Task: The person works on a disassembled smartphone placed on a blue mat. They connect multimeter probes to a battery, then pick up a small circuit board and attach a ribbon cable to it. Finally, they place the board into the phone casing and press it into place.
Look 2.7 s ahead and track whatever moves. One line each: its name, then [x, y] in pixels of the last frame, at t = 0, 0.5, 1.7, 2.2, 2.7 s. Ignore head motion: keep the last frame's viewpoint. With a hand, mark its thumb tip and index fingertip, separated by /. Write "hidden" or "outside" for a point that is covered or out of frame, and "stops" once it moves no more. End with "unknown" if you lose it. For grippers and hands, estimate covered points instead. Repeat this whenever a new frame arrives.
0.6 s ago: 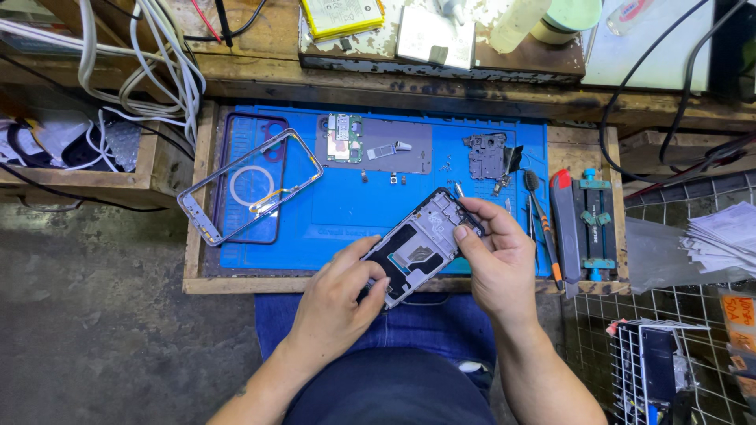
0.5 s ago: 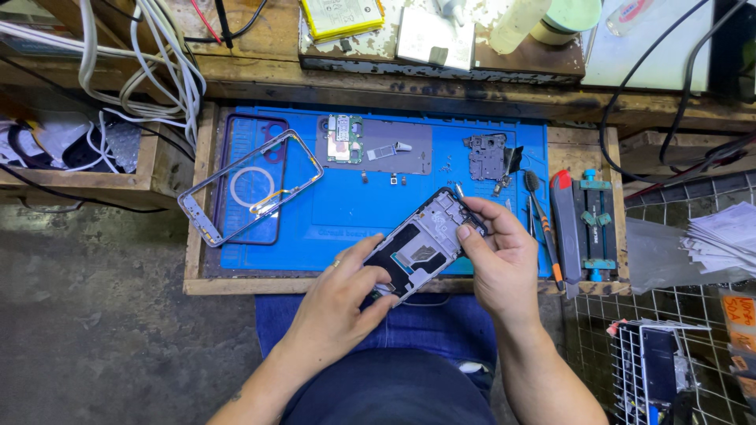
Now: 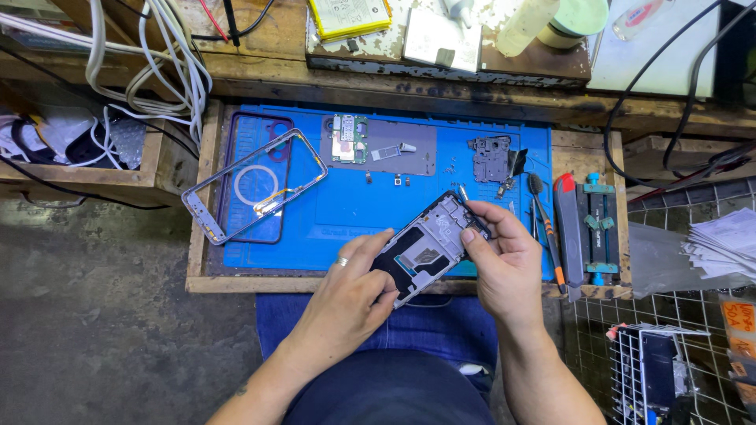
smartphone chassis with exposed grey and black internals: [422, 250] [418, 249] [383, 264] [359, 285] [370, 283]
left hand: [395, 299]/[385, 292] [382, 276]/[372, 273] [361, 316]/[371, 263] [351, 335]/[350, 291] [360, 320]/[338, 268]
right hand: [466, 232]/[468, 204] [465, 227]/[468, 200] [439, 208]/[433, 186] [403, 228]/[400, 211] [401, 249]/[400, 224]

